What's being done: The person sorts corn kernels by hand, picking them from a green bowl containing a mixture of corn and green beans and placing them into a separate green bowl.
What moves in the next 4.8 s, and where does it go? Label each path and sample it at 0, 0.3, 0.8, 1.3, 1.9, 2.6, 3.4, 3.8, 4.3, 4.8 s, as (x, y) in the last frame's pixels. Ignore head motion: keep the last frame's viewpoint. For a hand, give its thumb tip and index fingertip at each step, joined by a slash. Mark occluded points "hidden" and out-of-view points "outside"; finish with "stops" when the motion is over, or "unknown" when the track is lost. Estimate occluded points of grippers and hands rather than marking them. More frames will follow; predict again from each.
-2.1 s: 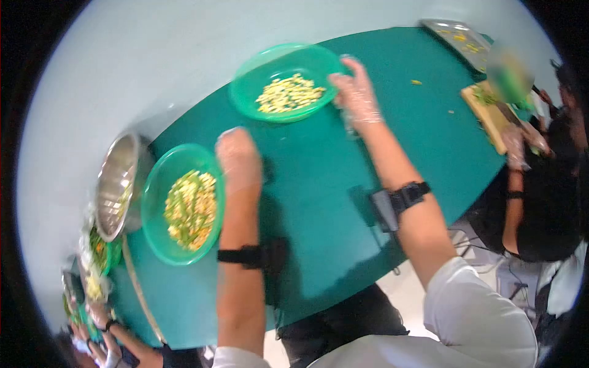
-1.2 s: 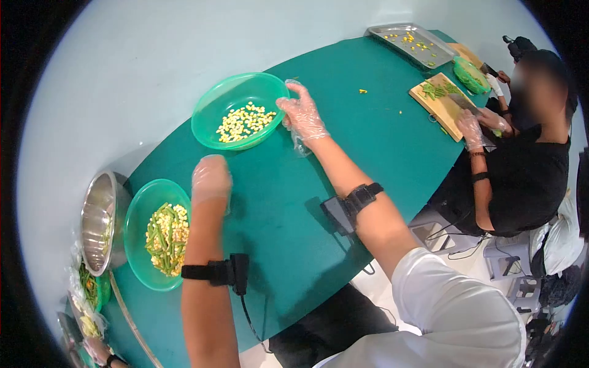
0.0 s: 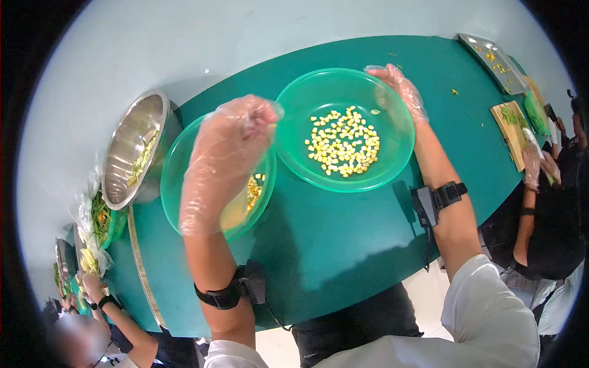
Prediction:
yellow corn kernel: hidden hidden hidden hidden hidden hidden (272, 142) (275, 135) (286, 139) hidden
left hand: (271, 131)/(266, 125) (253, 145)/(252, 135) (255, 177)/(249, 173) (255, 173)/(253, 170) (264, 135)/(257, 136) (260, 178)/(255, 171) (257, 121)/(260, 122) (247, 133)/(247, 136) (262, 143)/(270, 137) (233, 148)/(232, 142)
right hand: (386, 65)/(368, 73) (386, 68)/(375, 74) (378, 72)/(370, 74) (377, 73)/(368, 76) (374, 73)/(367, 76) (373, 75)/(365, 77) (373, 74)/(365, 77) (373, 75)/(364, 78) stops

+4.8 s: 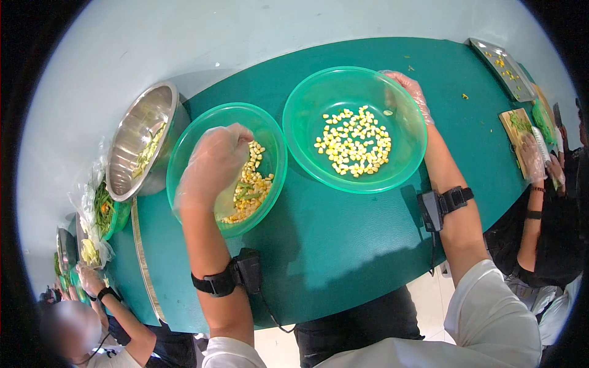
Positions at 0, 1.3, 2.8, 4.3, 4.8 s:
left hand: (243, 142)/(242, 136) (265, 168)/(266, 160) (262, 162)/(258, 156) (272, 134)/(267, 133) (264, 174)/(262, 165)

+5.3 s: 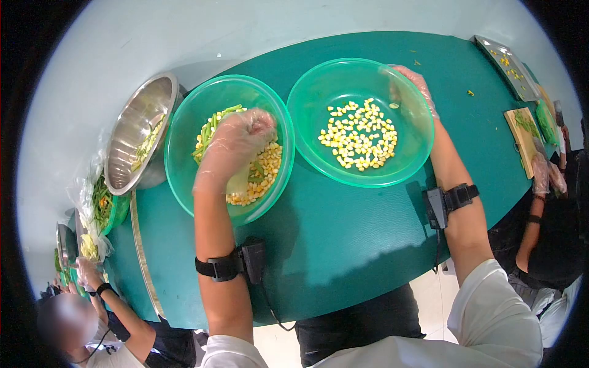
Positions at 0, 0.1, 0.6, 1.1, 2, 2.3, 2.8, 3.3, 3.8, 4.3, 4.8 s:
left hand: (270, 132)/(270, 129) (271, 135)/(271, 133) (234, 128)/(222, 108) (261, 170)/(247, 133) (259, 168)/(251, 127) (256, 163)/(258, 141) (224, 135)/(225, 119) (229, 144)/(231, 142) (247, 156)/(241, 170) (235, 164)/(232, 156) (240, 134)/(240, 134)

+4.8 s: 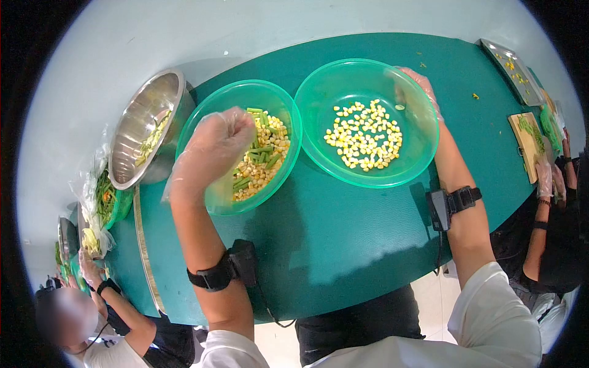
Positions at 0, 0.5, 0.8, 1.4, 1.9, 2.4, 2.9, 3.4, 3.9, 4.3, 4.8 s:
left hand: (247, 131)/(247, 131) (282, 152)/(271, 164) (273, 151)/(264, 164) (281, 161)/(277, 155) (285, 122)/(283, 123) (282, 154)/(277, 147) (280, 160)/(278, 156) (278, 135)/(275, 129) (286, 123)/(283, 119) (279, 149)/(275, 141) (277, 154)/(274, 151)

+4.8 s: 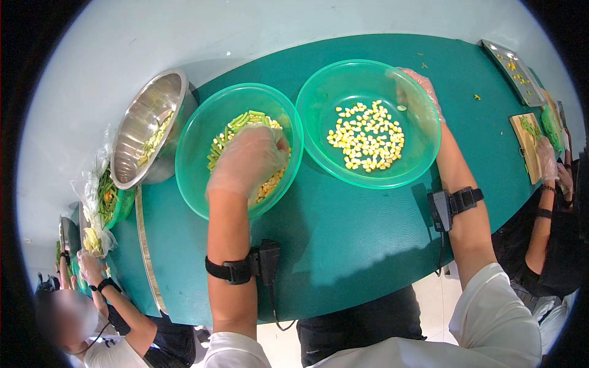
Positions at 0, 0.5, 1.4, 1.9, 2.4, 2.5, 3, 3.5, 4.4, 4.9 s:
pinch of yellow corn kernels: hidden hidden hidden (284, 132) (287, 111) (287, 110) hidden hidden hidden hidden
left hand: (279, 155)/(276, 152) (274, 133)/(268, 132) (276, 157)/(277, 146) (276, 134)/(273, 128) (290, 116)/(289, 105) (289, 118)/(291, 103) (276, 125)/(273, 120) (280, 165)/(283, 148) (288, 120)/(288, 111) (298, 127)/(302, 112)

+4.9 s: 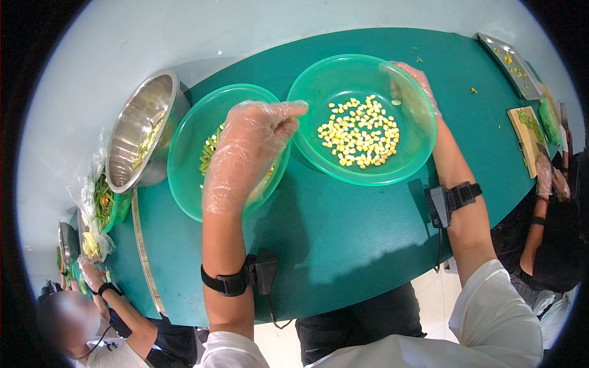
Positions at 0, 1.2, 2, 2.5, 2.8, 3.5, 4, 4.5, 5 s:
pinch of yellow corn kernels: hidden hidden hidden hidden hidden hidden hidden (274, 127) (293, 109)
left hand: (289, 125)/(293, 109) (264, 164)/(272, 143) (267, 129)/(261, 124) (294, 120)/(294, 109) (291, 118)/(291, 107) (269, 151)/(271, 141) (267, 160)/(266, 154) (270, 134)/(264, 126) (290, 118)/(286, 111)

